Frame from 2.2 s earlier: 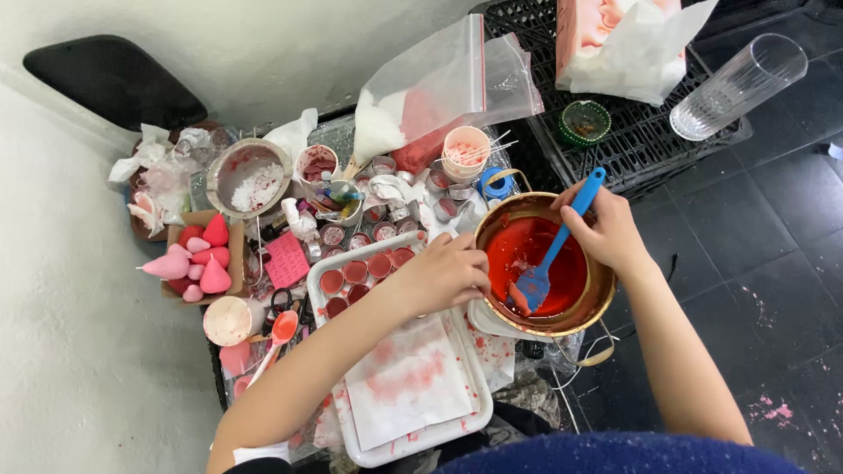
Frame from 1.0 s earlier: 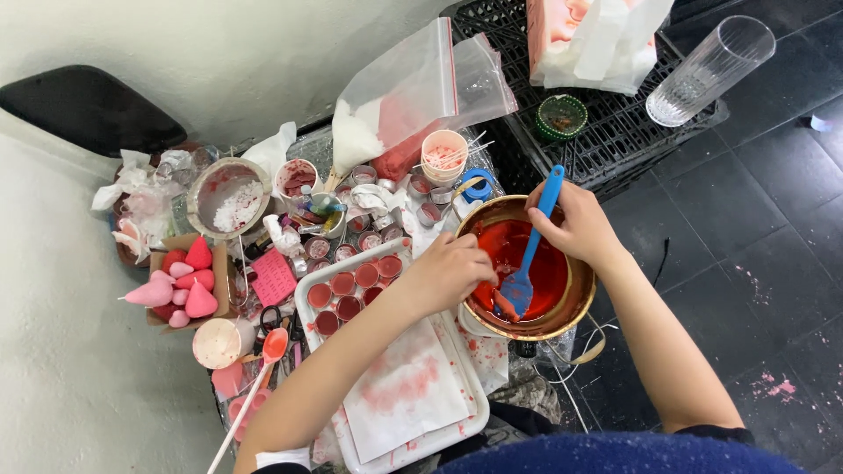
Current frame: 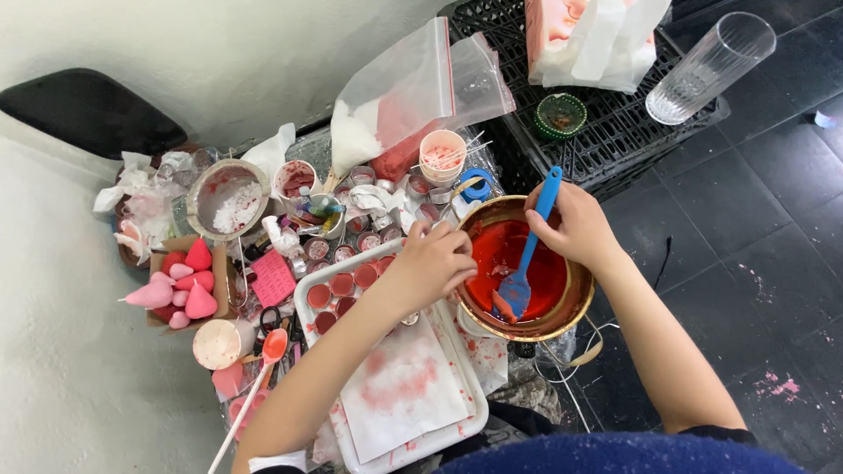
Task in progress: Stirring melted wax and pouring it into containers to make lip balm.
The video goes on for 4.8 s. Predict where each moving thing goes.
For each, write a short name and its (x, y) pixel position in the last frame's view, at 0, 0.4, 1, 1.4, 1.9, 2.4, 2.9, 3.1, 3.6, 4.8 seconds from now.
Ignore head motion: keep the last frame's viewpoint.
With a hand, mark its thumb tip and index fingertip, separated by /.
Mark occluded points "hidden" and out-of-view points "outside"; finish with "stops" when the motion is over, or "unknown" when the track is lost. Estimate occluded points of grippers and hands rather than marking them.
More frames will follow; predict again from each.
blue silicone spatula: (531, 244) (530, 244) (530, 243) (533, 241) (533, 242) (532, 243) (534, 244) (533, 245) (578, 215) (619, 276)
left hand: (471, 280)/(467, 275) (458, 305)/(461, 297) (464, 297)/(462, 291) (458, 281)/(463, 271) (469, 292)/(470, 281) (436, 276)/(448, 260) (435, 277)/(447, 267) (437, 274)/(450, 264) (458, 281)/(453, 271) (476, 315)/(478, 301)
right hand: (530, 214)/(534, 206) (529, 213)/(533, 205) (530, 214)/(535, 206) (533, 211)/(545, 201) (530, 213)/(542, 203) (531, 214)/(542, 204) (531, 212)/(543, 206) (531, 212)/(543, 204) (590, 191)/(594, 191) (647, 256)/(627, 281)

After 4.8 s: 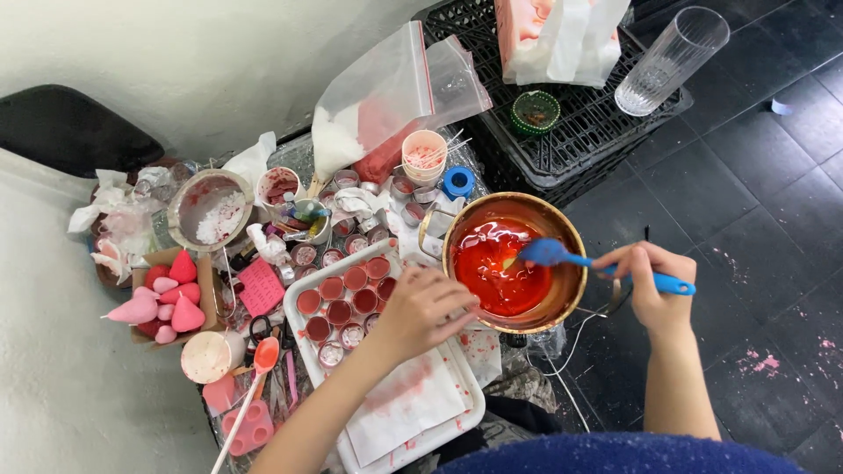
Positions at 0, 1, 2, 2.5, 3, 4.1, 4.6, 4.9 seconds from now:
blue silicone spatula: (606, 267) (629, 262) (530, 197) (496, 225) (547, 250) (595, 235) (581, 229) (575, 220)
left hand: (470, 316)/(470, 301) (430, 272)/(425, 260) (443, 308)/(432, 314) (440, 310)/(430, 316) (448, 314)/(426, 318) (456, 307)/(427, 318) (459, 313)/(426, 316) (463, 315)/(428, 315)
right hand: (632, 247)/(615, 272) (655, 247)/(650, 257) (527, 195)/(532, 191) (498, 227)/(496, 219) (552, 260)/(549, 257) (595, 241)/(597, 230) (580, 234)/(586, 228) (572, 221)/(578, 216)

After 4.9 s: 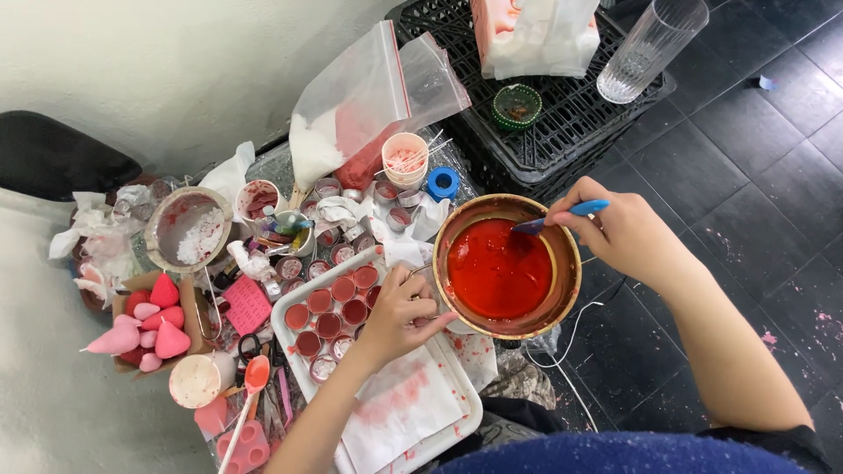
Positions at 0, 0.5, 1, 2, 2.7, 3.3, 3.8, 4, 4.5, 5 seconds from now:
blue silicone spatula: (560, 217) (583, 245) (574, 269) (587, 240) (577, 253) stops
left hand: (455, 319)/(419, 321) (455, 323)/(419, 315) (455, 321)/(417, 316) (447, 310)/(427, 302) stops
right hand: (557, 218)/(564, 212) (581, 233)/(589, 235) (575, 235)/(576, 251) (608, 245)/(610, 238) (576, 296)/(573, 287) (577, 298)/(569, 288) (568, 294)/(568, 289) (555, 288)/(553, 275) (540, 337)/(531, 323) (547, 300)/(538, 287)

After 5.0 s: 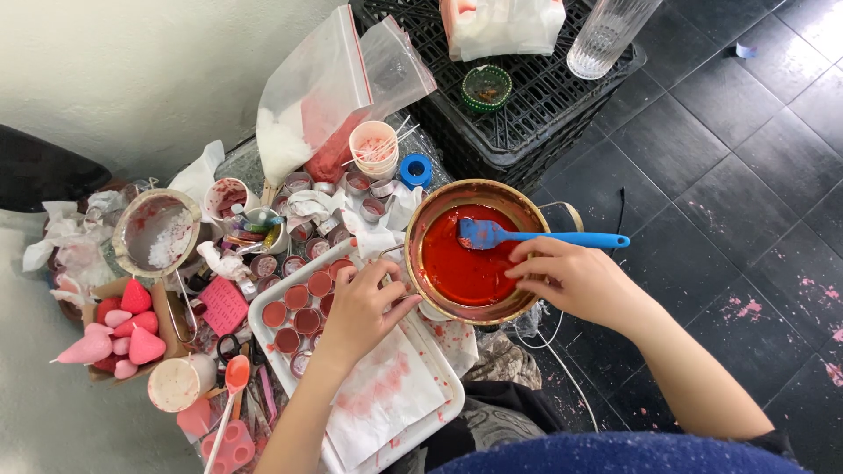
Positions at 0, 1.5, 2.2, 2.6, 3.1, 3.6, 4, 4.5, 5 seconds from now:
blue silicone spatula: (543, 238) (543, 238) (543, 238) (543, 238) (543, 238) (543, 238) (543, 238) (520, 240) (543, 276)
gold two-handled metal pot: (477, 250) (478, 254) (476, 253) (477, 253) (472, 257) (457, 268) stops
left hand: (419, 303)/(401, 298) (416, 303)/(397, 301) (415, 302)/(397, 300) (417, 303)/(398, 300) (415, 311)/(397, 307) (412, 334)/(401, 322) (398, 314)/(377, 294) (396, 321)/(387, 291) (416, 340)/(392, 310)
right hand: (521, 289)/(511, 276) (503, 328)/(501, 321) (512, 291)/(493, 285) (485, 333)/(491, 323) (487, 311)/(484, 306) (491, 277)/(483, 269) (526, 236)/(529, 222) (580, 218)/(567, 213) (613, 255)/(577, 281)

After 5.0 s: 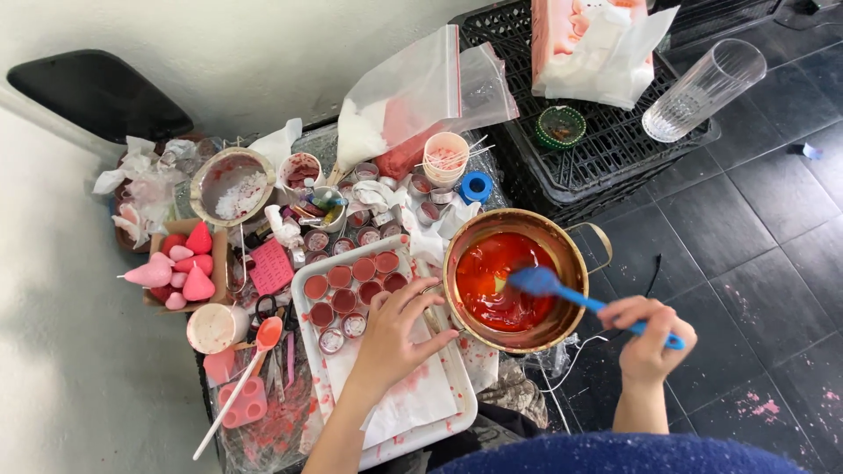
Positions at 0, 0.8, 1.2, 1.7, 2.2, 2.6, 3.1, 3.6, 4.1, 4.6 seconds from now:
blue silicone spatula: (595, 307) (566, 300) (578, 297) (580, 294) (584, 293) (598, 244) (544, 223) (573, 216) (530, 231) (552, 247)
left hand: (455, 337)/(438, 304) (451, 335)/(429, 325) (435, 323)/(428, 317) (438, 323)/(430, 317) (440, 323)/(433, 308) (442, 325)/(437, 282) (443, 328)/(439, 280) (440, 323)/(439, 277) stops
right hand: (666, 304)/(621, 322) (609, 286)/(591, 314) (627, 281)/(604, 311) (563, 287)/(550, 294) (617, 284)/(604, 304) (599, 246)/(605, 238) (549, 223)/(549, 217) (581, 211)/(582, 204) (529, 236)/(525, 234) (553, 245)/(552, 238)

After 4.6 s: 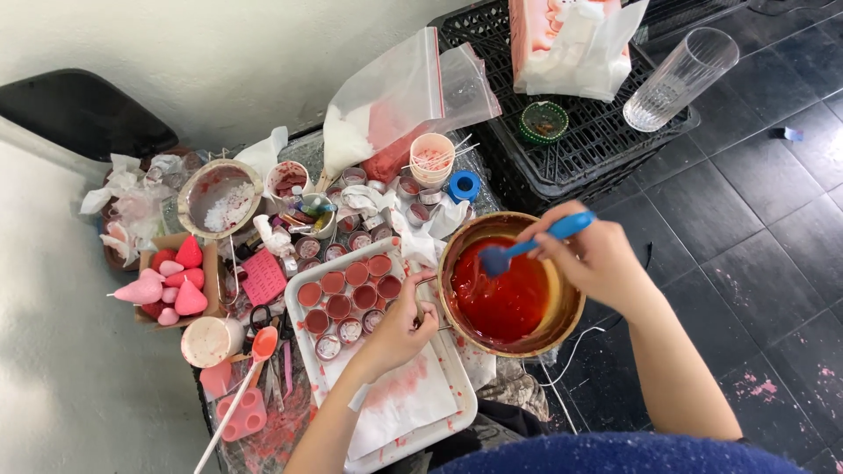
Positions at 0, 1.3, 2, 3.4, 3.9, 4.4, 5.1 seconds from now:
blue silicone spatula: (535, 242) (530, 269) (599, 266) (588, 308) (576, 292) (589, 270) (591, 276)
left hand: (434, 320)/(432, 275) (441, 323)/(435, 276) (454, 324)/(432, 286) (466, 351)/(440, 344) (470, 354)/(444, 355) stops
right hand: (541, 238)/(540, 232) (548, 271)/(541, 273) (595, 260)/(603, 252) (582, 306)/(587, 303) (587, 287)/(585, 283) (590, 269)/(599, 265) (595, 245)/(604, 264)

